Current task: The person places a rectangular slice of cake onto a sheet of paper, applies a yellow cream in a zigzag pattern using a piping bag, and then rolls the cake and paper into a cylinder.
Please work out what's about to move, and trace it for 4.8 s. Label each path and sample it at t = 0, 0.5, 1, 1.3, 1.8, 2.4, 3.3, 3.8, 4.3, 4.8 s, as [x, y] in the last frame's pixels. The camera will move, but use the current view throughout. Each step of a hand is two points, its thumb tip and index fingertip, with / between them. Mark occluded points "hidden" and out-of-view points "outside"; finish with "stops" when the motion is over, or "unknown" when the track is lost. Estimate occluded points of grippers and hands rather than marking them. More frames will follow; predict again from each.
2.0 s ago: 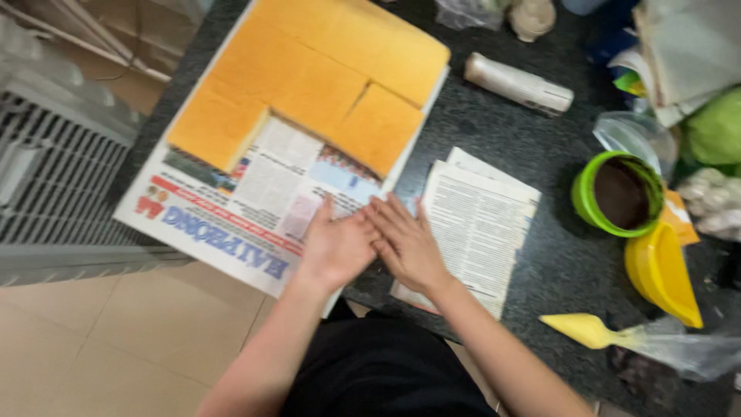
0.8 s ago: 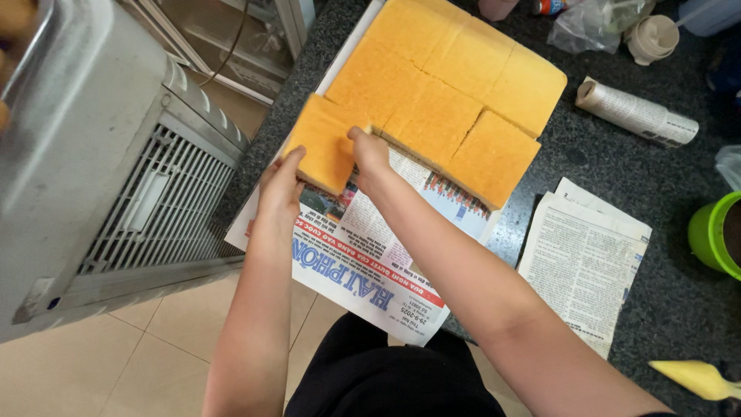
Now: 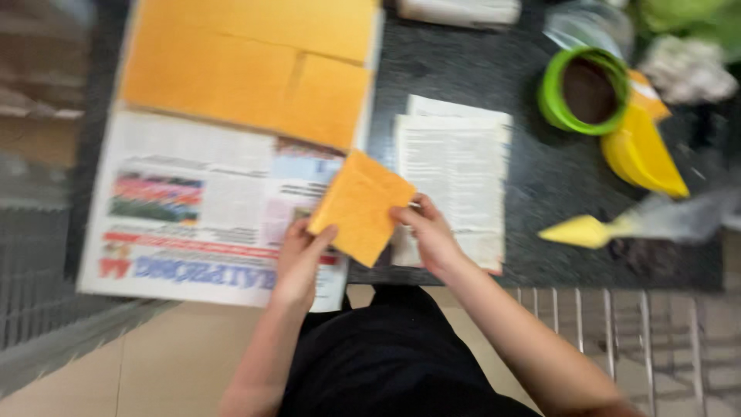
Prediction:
rectangular slice of sponge cake: [362, 207] [491, 200] [508, 195] [508, 195] [508, 195] [488, 200] [484, 199] [483, 192] stops
piping bag with yellow cream: [607, 232] [607, 232] [607, 232] [620, 240] [629, 261] [637, 266] [641, 263] [644, 264] [622, 220] [590, 186]
left hand: [332, 228]/[324, 218] [444, 203]/[435, 203] [438, 210]/[420, 188] [430, 196]/[424, 165] [433, 193]/[429, 176] [437, 204]/[436, 209] [453, 198]/[446, 179] [458, 168]/[458, 156] [447, 173]/[448, 169] [449, 169]/[446, 171]
right hand: [396, 212]/[399, 200] [496, 208]/[502, 201] [548, 227]/[568, 222] [617, 227]/[612, 239] [619, 252]/[612, 251] [522, 201]/[525, 198] [612, 248]/[646, 254] [633, 251]/[624, 247] [648, 201]/[606, 213] [615, 171]/[575, 187]

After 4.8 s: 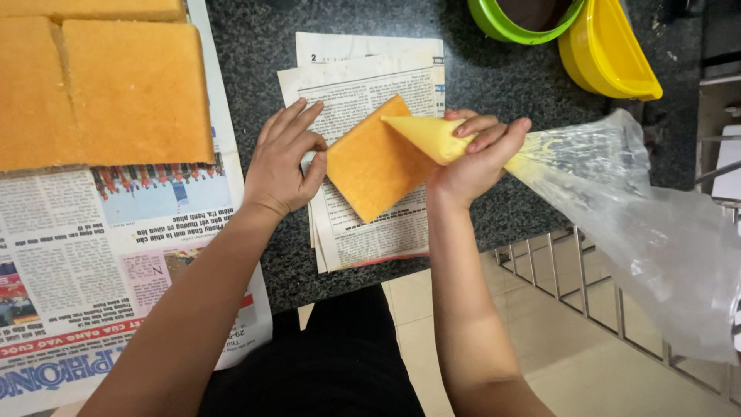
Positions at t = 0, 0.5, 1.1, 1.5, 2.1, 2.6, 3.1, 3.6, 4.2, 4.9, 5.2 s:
piping bag with yellow cream: [500, 153] [467, 186] [496, 192] [471, 197] [519, 213] [478, 218] [494, 229] [510, 230] [550, 217] [551, 158] [551, 158]
left hand: [321, 153]/[319, 153] [311, 157]/[316, 153] [307, 160]/[315, 156] [307, 160]/[315, 155] [307, 159]/[315, 154] [309, 160]/[315, 155] [308, 158]/[315, 154] [308, 156]/[315, 150] [307, 152]/[316, 146] [315, 190]/[322, 146] [319, 193]/[326, 160]
right hand: [530, 127]/[484, 154] [479, 157]/[438, 188] [517, 170]/[473, 186] [489, 176]/[445, 197] [546, 198]/[500, 211] [491, 194]/[448, 218] [506, 207]/[461, 229] [526, 207]/[482, 233] [559, 194]/[538, 195] [439, 181]/[437, 167] [432, 188]/[424, 161]

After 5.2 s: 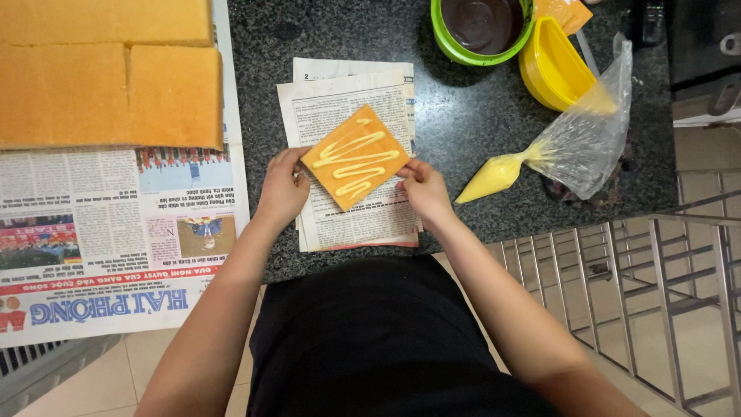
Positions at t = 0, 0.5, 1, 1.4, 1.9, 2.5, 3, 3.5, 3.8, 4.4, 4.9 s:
small sheet of newspaper: [351, 161] [351, 161] [352, 159] [350, 159] [348, 157] [346, 151] stops
left hand: [301, 177]/[308, 150] [300, 188]/[306, 166] [335, 248]/[332, 229] [331, 252]/[335, 227] [345, 244]/[339, 224] [328, 229]/[317, 233] [322, 228]/[310, 236] [316, 230]/[301, 238] [293, 242]/[306, 220] [331, 247]/[348, 219] [337, 244]/[347, 216]
right hand: [406, 181]/[401, 158] [403, 183]/[401, 147] [389, 240]/[388, 228] [389, 242]/[383, 224] [379, 234]/[379, 225] [375, 222]/[394, 220] [375, 222]/[400, 218] [378, 219]/[408, 210] [381, 217]/[413, 204] [399, 209]/[416, 205] [387, 240]/[373, 218]

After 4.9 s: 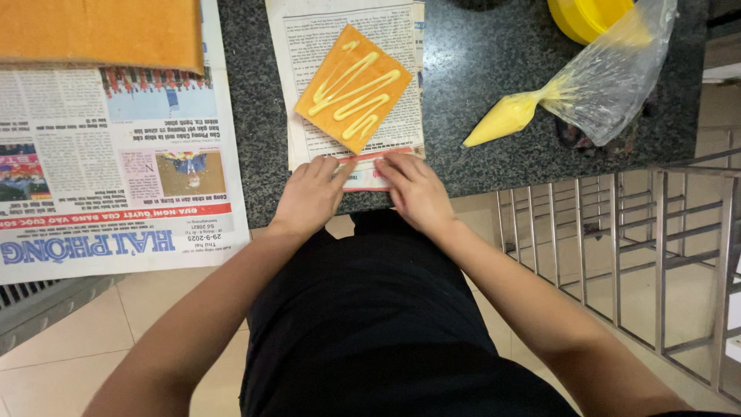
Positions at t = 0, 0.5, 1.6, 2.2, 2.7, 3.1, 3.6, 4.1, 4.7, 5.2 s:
rectangular slice of sponge cake: [353, 88] [353, 88] [350, 87] [352, 81] [351, 79] [360, 77] stops
small sheet of newspaper: [348, 85] [346, 91] [348, 83] [349, 77] [346, 75] [353, 66] [352, 65] [353, 67] stops
left hand: [340, 190]/[351, 159] [335, 186]/[346, 161] [342, 154]/[338, 143] [344, 136]/[335, 134] [343, 137]/[335, 135] [349, 141]/[342, 134] [348, 143]/[340, 135] [351, 144]/[343, 136] [352, 140]/[343, 133] [350, 126]/[341, 122]
right hand: [393, 187]/[379, 162] [368, 179]/[362, 164] [368, 154]/[370, 143] [368, 138]/[372, 130] [441, 98]/[442, 88] [570, 128]/[580, 132] [582, 136]/[599, 136] [386, 154]/[392, 132] [380, 141]/[388, 132] [379, 128]/[388, 121]

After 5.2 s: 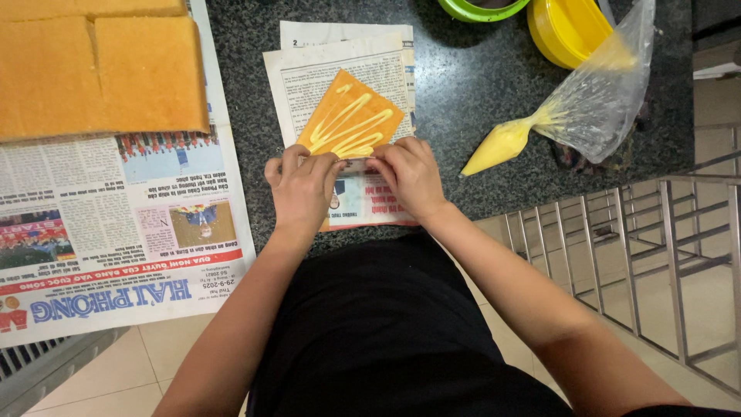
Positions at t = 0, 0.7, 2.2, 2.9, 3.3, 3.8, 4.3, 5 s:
rectangular slice of sponge cake: [350, 118] [346, 104] [342, 68] [342, 72] [342, 104] [347, 118] [347, 118] [349, 112]
small sheet of newspaper: [342, 111] [341, 97] [341, 85] [339, 91] [341, 114] [345, 125] [346, 120] [345, 110]
left hand: [341, 163]/[332, 160] [337, 141]/[326, 136] [328, 80]/[315, 84] [336, 111]/[322, 94] [342, 183]/[336, 173] [331, 195]/[328, 193] [348, 204]/[341, 179] [339, 170]/[328, 161]
right hand: [370, 163]/[378, 155] [368, 139]/[378, 132] [356, 77]/[368, 74] [357, 88]/[372, 80] [380, 177]/[387, 164] [383, 183]/[391, 164] [376, 193]/[365, 173] [368, 163]/[378, 154]

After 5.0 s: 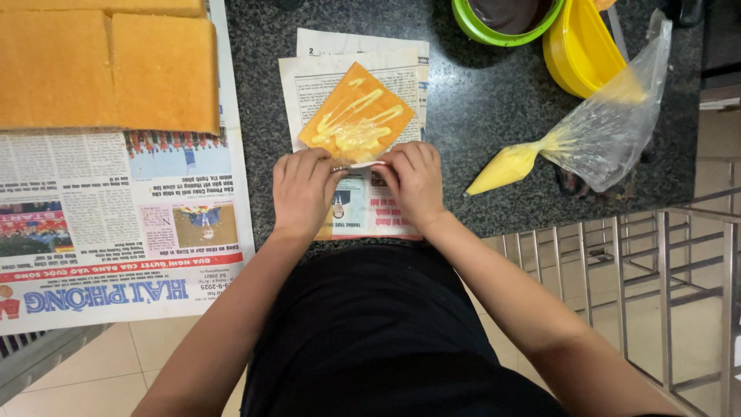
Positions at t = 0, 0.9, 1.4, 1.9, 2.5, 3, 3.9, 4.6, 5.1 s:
small sheet of newspaper: [353, 114] [357, 112] [357, 117] [356, 121] [359, 125] [354, 126] [351, 122] [350, 107] [348, 99]
green bowl of chocolate: [508, 9] outside outside [360, 5] [360, 5] [356, 8] [354, 20] stops
left hand: [343, 173]/[333, 163] [342, 178]/[346, 169] [341, 190]/[343, 178] [342, 199]/[343, 184] [343, 197]/[343, 191] [343, 199]/[343, 195] [341, 188]/[337, 181] [339, 150]/[333, 147] [339, 133]/[334, 133]
right hand: [373, 168]/[383, 160] [493, 19]/[475, 20] [415, 14]/[410, 18] [426, 40]/[404, 56] [413, 75]/[392, 80] [401, 28]/[392, 47] [369, 190]/[373, 177] [372, 149]/[375, 143] [370, 138]/[369, 133]

